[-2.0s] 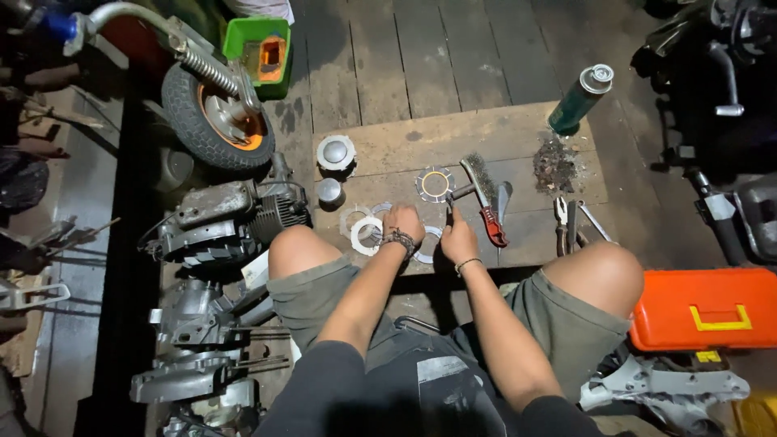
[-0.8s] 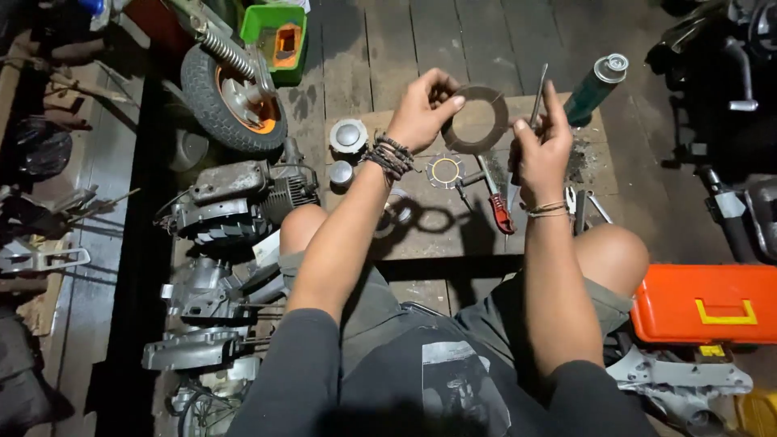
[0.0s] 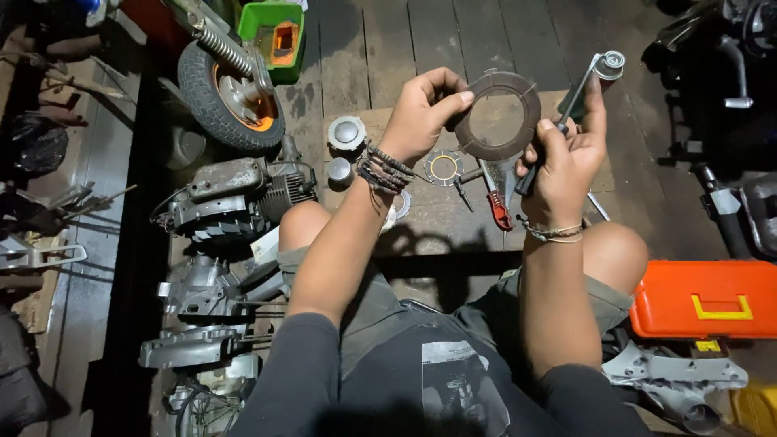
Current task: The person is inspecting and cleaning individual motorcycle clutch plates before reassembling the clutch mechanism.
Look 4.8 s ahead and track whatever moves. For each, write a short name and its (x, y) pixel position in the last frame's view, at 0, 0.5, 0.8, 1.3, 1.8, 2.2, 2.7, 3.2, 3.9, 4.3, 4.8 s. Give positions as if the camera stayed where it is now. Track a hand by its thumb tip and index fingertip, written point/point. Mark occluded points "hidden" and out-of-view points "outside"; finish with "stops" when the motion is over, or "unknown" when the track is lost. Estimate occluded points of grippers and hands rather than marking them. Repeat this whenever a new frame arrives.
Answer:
brown clutch friction plate: (497, 115) (487, 134) (496, 133) (495, 129) (497, 128) (497, 130) (502, 131) (504, 136) (500, 139) (490, 144) (478, 163)
black-handled flathead screwdriver: (559, 126) (552, 129) (555, 136) (550, 140) (553, 139) (550, 140) (558, 146) (559, 153) (557, 148) (549, 147) (535, 146)
left hand: (466, 98)/(466, 99) (451, 96)/(464, 94) (455, 117)/(456, 110) (456, 121)/(459, 105) (451, 120)/(458, 106) (450, 121)/(460, 108) (452, 121)/(465, 108) (457, 123)/(465, 108) (462, 125)/(461, 111) (464, 128)/(462, 112) (463, 139)/(465, 127)
right hand: (545, 128)/(593, 74) (534, 134)/(589, 82) (544, 132)/(592, 94) (540, 136)/(580, 103) (542, 142)/(591, 93) (541, 146)/(585, 96) (547, 145)/(594, 99) (558, 147)/(594, 105) (552, 149)/(587, 106) (538, 148)/(579, 107) (520, 152)/(554, 106)

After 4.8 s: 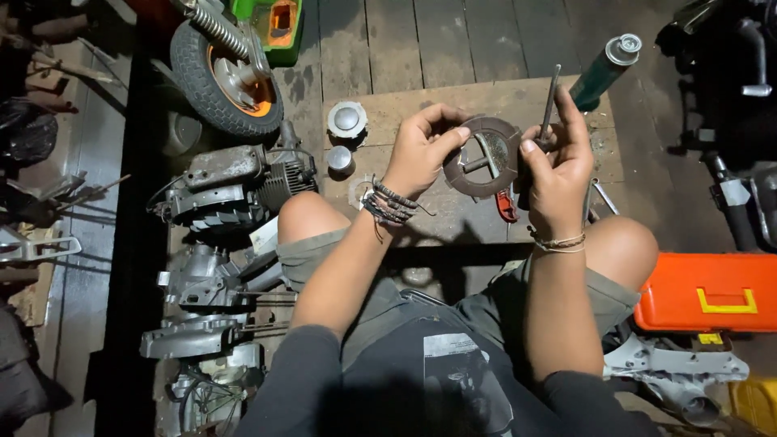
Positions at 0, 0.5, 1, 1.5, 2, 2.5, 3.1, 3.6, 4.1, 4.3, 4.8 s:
brown clutch friction plate: (482, 157) (492, 155) (502, 147) (518, 134) (504, 132) (493, 170) (486, 165) (493, 163) (478, 150) (475, 154) (459, 168)
black-handled flathead screwdriver: (541, 138) (556, 142) (565, 150) (585, 140) (569, 143) (550, 145) (548, 151) (547, 160) (501, 163) (485, 166) (464, 181)
left hand: (466, 131)/(469, 118) (457, 130)/(469, 110) (450, 140)/(465, 113) (460, 163)/(475, 142) (453, 142)/(461, 138) (463, 147)/(466, 145) (461, 164)/(461, 160) (456, 168)/(456, 156) (447, 150)/(447, 140) (444, 152)/(445, 144) (437, 166)/(436, 157)
right hand: (525, 144)/(563, 96) (534, 141)/(581, 95) (549, 144)/(610, 94) (565, 140)/(632, 101) (556, 143)/(616, 101) (534, 147)/(582, 98) (533, 151)/(580, 109) (532, 159)/(573, 125) (499, 175)/(498, 133) (483, 187)/(477, 150) (469, 200)/(463, 165)

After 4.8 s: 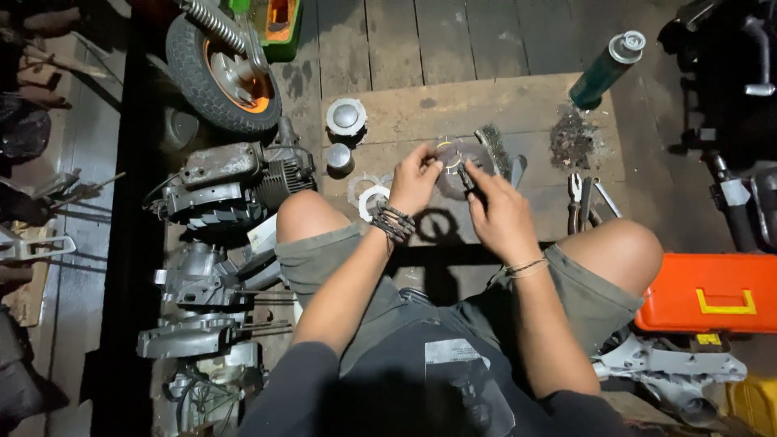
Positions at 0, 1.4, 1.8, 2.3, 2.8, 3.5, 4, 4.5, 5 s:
brown clutch friction plate: (461, 169) (442, 207) stops
black-handled flathead screwdriver: (467, 182) (438, 207) (438, 209) stops
left hand: (440, 166)/(439, 157) (430, 204)/(423, 203) (429, 209)/(428, 200) (431, 205)/(432, 198) (431, 208)/(433, 195) stops
right hand: (473, 201)/(466, 166) (441, 220)/(440, 199) stops

